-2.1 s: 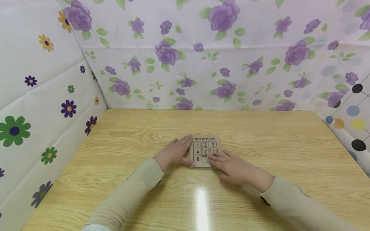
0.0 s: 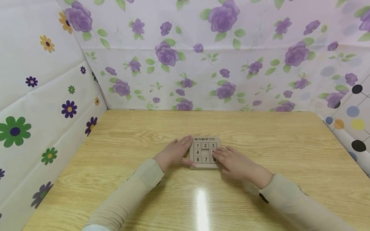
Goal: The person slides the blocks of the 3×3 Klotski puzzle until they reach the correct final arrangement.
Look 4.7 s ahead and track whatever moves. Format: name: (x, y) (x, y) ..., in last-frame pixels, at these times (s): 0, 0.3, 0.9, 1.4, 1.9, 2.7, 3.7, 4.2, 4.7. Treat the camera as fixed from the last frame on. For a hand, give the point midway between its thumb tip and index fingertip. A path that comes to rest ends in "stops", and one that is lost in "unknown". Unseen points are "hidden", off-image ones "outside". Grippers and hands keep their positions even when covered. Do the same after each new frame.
wooden number 5 tile: (213, 153) (208, 152) stops
wooden number 6 tile: (198, 160) (198, 160) (198, 160) (198, 160) (198, 160) (198, 160) (198, 160) (205, 160) (206, 160)
wooden number 8 tile: (214, 160) (214, 159) (214, 158) (214, 158) (214, 153) stops
right hand: (215, 159) (210, 159) (212, 163) (216, 163) (215, 158) (212, 166) (201, 165) (207, 165) (208, 163)

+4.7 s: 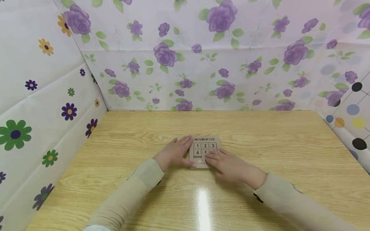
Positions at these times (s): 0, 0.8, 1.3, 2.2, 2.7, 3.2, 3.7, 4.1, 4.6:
wooden number 5 tile: (206, 153) (206, 153) (205, 152) (198, 152) stops
wooden number 6 tile: (205, 160) (205, 160) (205, 160) (205, 160) (205, 160) (205, 159) (205, 155) stops
right hand: (207, 163) (201, 165) (205, 160) (203, 161) (205, 160) (206, 162) (208, 161) (209, 158) (215, 163)

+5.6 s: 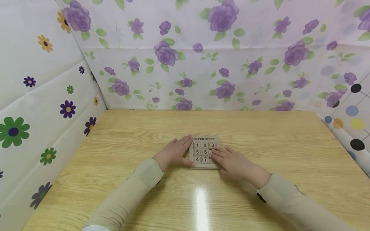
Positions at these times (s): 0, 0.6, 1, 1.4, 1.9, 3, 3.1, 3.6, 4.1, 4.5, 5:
wooden number 5 tile: (197, 152) (197, 152) (197, 152) (197, 152) (197, 152) (205, 152) stops
wooden number 6 tile: (205, 152) (205, 152) (205, 152) (212, 152) hidden hidden hidden (213, 152) stops
right hand: (213, 159) (212, 161) (205, 158) (212, 157) (205, 157) (208, 158) (208, 158) (212, 160) (214, 163) (209, 167) (203, 169)

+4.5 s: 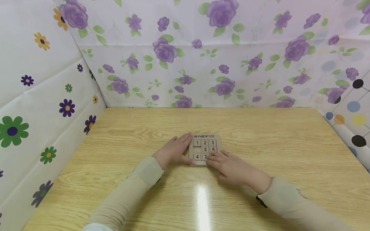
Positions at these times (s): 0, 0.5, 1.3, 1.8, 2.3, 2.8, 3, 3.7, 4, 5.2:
wooden number 5 tile: (205, 150) (205, 150) (205, 150) (205, 150) (198, 150) stops
wooden number 6 tile: (213, 150) (213, 150) (213, 150) (213, 150) (213, 150) (213, 150) (208, 150) (205, 150) stops
wooden number 7 tile: (205, 157) (205, 157) (205, 157) (205, 157) (205, 157) (205, 157) (205, 157) (205, 157) (205, 157) (213, 156)
wooden number 8 tile: (213, 157) (213, 157) (213, 157) (213, 157) (213, 157) (213, 157) (213, 157) (213, 157) (214, 156) (213, 149)
right hand: (209, 165) (203, 167) (202, 166) (207, 160) (200, 159) (212, 158) (209, 159) (213, 162) (214, 162) (215, 163)

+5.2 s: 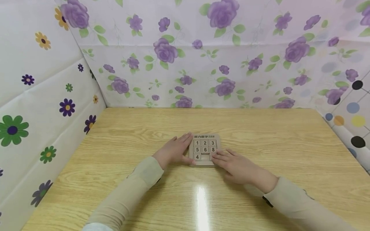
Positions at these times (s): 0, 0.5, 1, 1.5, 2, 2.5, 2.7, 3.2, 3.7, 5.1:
wooden number 4 tile: (197, 157) (198, 157) (205, 157) stops
wooden number 5 tile: (197, 150) (197, 150) (197, 150) (197, 150) (198, 150) (198, 157) stops
wooden number 6 tile: (205, 150) (205, 150) (205, 150) (205, 150) (205, 150) (205, 150) (204, 150) (199, 150) stops
right hand: (215, 164) (201, 163) (206, 164) (207, 161) (199, 159) (201, 165) (202, 160) (200, 159) (202, 159) (211, 160)

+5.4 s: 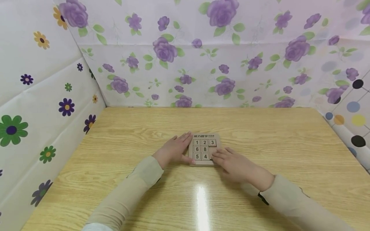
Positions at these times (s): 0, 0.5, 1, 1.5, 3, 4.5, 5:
wooden number 4 tile: (205, 157) (205, 157) (205, 156) (213, 156) hidden hidden (213, 156)
right hand: (214, 162) (212, 156) (206, 162) (212, 162) (201, 157) (199, 158) (213, 157)

